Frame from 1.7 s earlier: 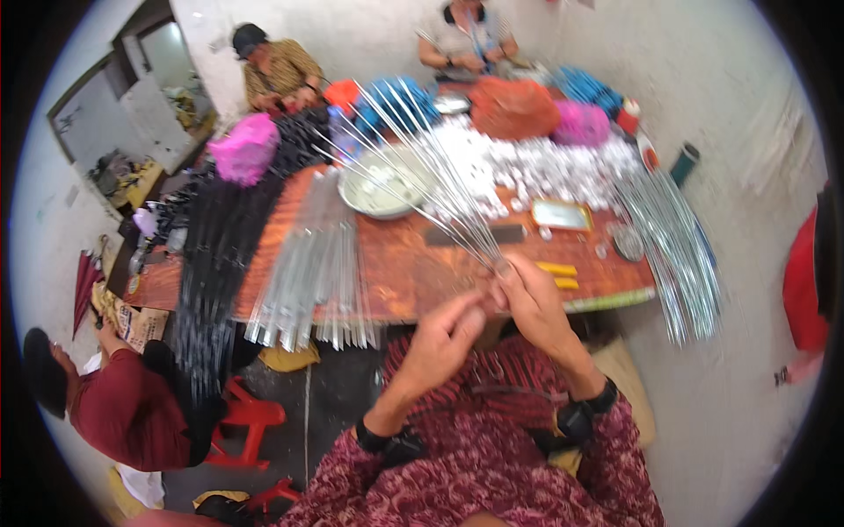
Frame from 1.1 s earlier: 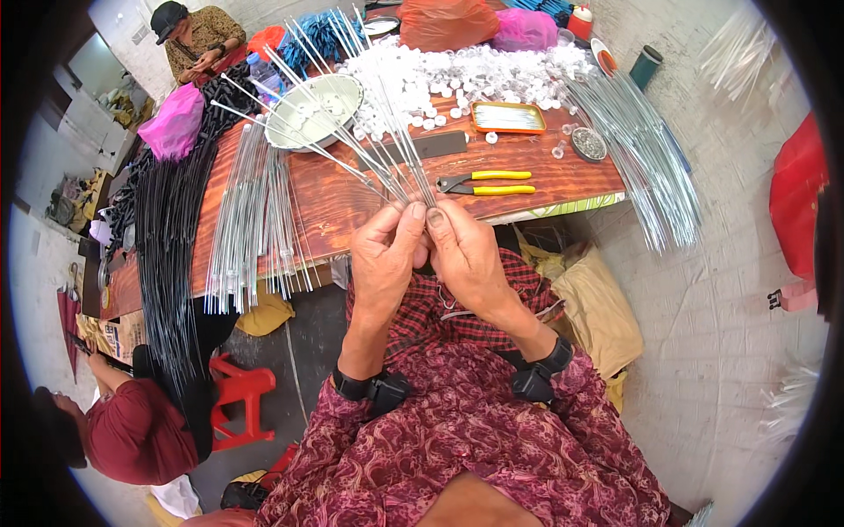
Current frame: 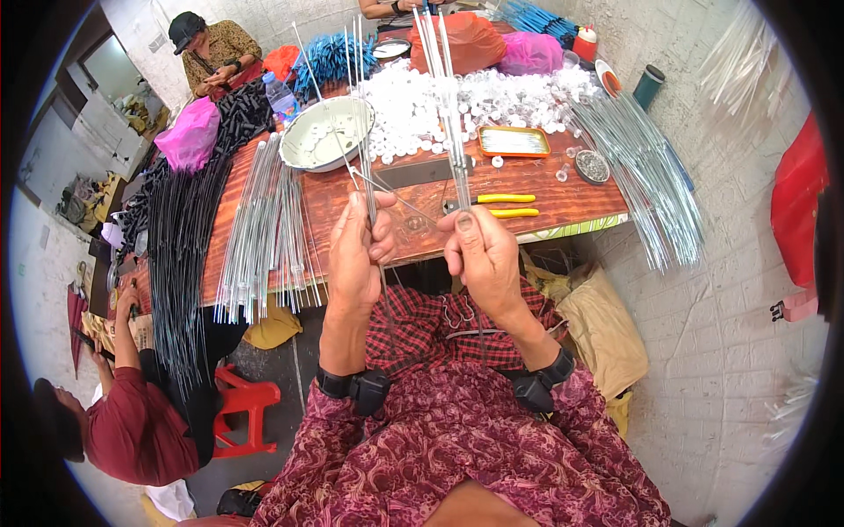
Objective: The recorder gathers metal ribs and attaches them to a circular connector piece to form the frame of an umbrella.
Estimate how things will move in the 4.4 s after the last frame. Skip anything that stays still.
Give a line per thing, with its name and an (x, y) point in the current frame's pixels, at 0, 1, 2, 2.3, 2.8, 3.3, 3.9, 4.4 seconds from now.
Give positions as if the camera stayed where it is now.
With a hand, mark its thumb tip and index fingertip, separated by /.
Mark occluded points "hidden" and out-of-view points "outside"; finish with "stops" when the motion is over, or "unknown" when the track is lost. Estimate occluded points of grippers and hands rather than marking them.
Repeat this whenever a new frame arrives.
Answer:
bundle of thin metal umbrella ribs: (455, 165) (409, 208) (416, 183) (421, 172) (428, 156) (421, 162) (398, 167) (392, 165)
left hand: (356, 196)/(387, 200) (377, 188)/(396, 176) (395, 180)/(410, 170) (402, 178)/(414, 167) (371, 164)/(390, 164) (374, 162)/(398, 159) (392, 166)/(401, 177) (398, 178)/(400, 180)
right hand: (464, 214)/(446, 229) (403, 238)/(424, 212) (413, 211)/(433, 193) (417, 199)/(430, 185) (438, 161)/(439, 160) (450, 178)/(446, 187) (416, 193)/(422, 204) (419, 197)/(423, 208)

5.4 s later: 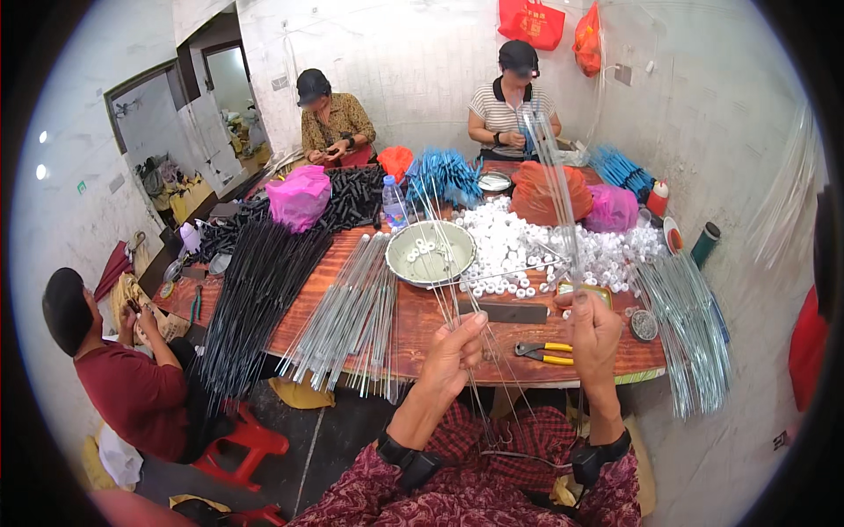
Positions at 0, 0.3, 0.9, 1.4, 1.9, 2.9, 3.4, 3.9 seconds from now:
bundle of thin metal umbrella ribs: (508, 290) (452, 311) (484, 318) (482, 321) (485, 317) (486, 320) (476, 330) (479, 340)
left hand: (481, 318)/(480, 318) (467, 314)/(459, 323) (487, 320)/(481, 327) (487, 327)/(491, 329) (485, 327)/(487, 327) (486, 326)/(493, 323) (484, 315)/(479, 322) (486, 334)/(484, 337)
right hand: (580, 294)/(561, 301) (625, 302)/(599, 301) (515, 339)/(509, 336) (506, 347)/(510, 355) (506, 348)/(501, 348) (510, 346)/(520, 350) (593, 328)/(593, 327) (565, 355)/(550, 362)

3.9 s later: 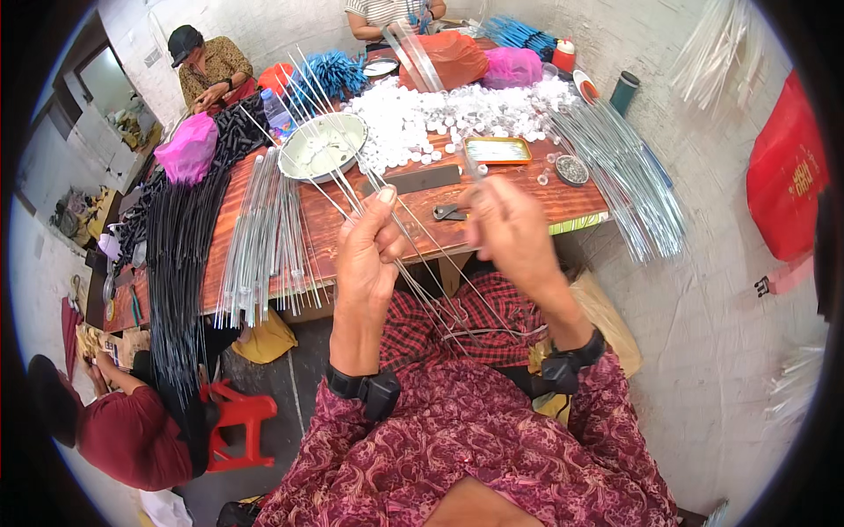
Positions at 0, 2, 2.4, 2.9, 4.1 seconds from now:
bundle of thin metal umbrella ribs: (376, 200) (433, 282) (430, 286) (432, 292) (423, 285)
left hand: (383, 193)/(383, 198) (423, 279)/(431, 274) (427, 283)/(429, 278) (417, 280)/(424, 276) (414, 277)/(426, 280)
right hand: (476, 190)/(464, 205) (443, 288)/(438, 298) (437, 291)/(436, 299) (436, 290)/(435, 296) (427, 282)/(421, 287)

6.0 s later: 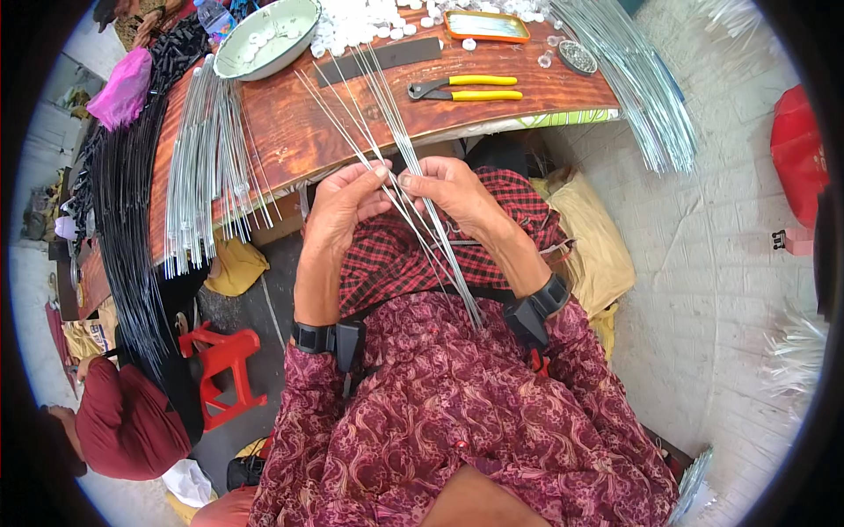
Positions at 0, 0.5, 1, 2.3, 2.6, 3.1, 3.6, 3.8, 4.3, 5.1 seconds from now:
bundle of thin metal umbrella ribs: (404, 182) (401, 182) (393, 181) (389, 179) stops
right hand: (402, 181)/(400, 186) (400, 191)/(401, 191) (400, 190)/(401, 199) (404, 195)/(408, 211) (404, 194)/(407, 213) (402, 187)/(401, 204) (407, 186)/(397, 200) (406, 187)/(397, 199) (395, 199)/(399, 205) (393, 200)/(393, 204)

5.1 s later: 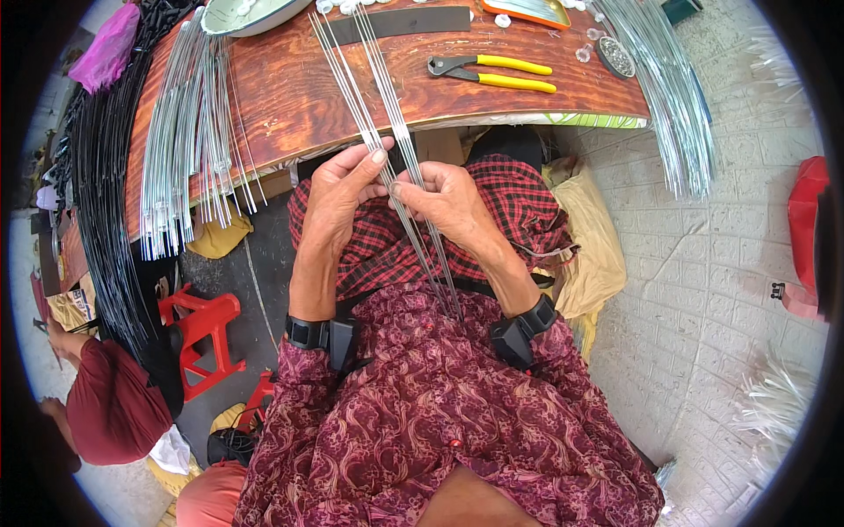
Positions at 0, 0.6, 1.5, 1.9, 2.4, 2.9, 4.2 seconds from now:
bundle of thin metal umbrella ribs: (393, 158) (394, 160) (395, 160) (394, 160) (397, 161) (388, 152) (388, 39)
left hand: (377, 153)/(385, 143) (376, 152)/(387, 146) (394, 155)/(399, 149) (399, 156)/(401, 154) (402, 155)/(402, 154) (384, 122)/(423, 142) (430, 106)/(467, 67)
right hand: (397, 187)/(396, 191) (398, 187)/(396, 192) (418, 173)/(413, 180) (416, 174)/(413, 183) (421, 173)/(414, 182) (392, 148)/(375, 171) (437, 136)/(400, 172)

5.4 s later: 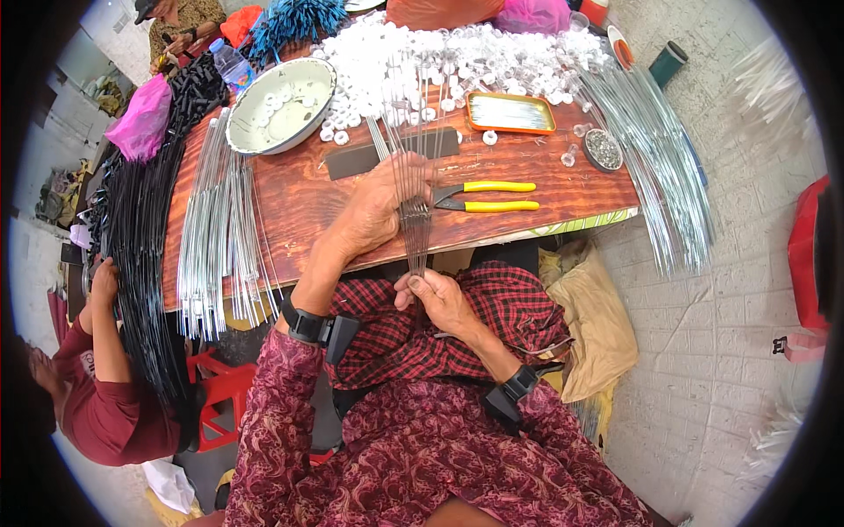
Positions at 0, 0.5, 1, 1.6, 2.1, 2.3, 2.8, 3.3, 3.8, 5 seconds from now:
bundle of thin metal umbrella ribs: (413, 184) (391, 177) (361, 188) (361, 191) (344, 189) (346, 189) (359, 199) (376, 195) (391, 197) (412, 214)
left hand: (418, 208)/(427, 200) (394, 254)/(423, 210) (406, 250)/(411, 210) (405, 248)/(411, 227) (394, 233)/(405, 211) (400, 243)/(412, 219) (403, 248)/(413, 220) (408, 249)/(419, 222) (409, 249)/(425, 215) (414, 255)/(422, 220)
right hand: (414, 276)/(400, 286) (404, 277)/(394, 286) (405, 277)/(398, 285) (406, 276)/(403, 279) (408, 274)/(405, 277) (406, 273)/(409, 272) (414, 299)/(417, 309) (422, 319)/(443, 313) (423, 327)/(434, 319) (393, 265)/(382, 229)

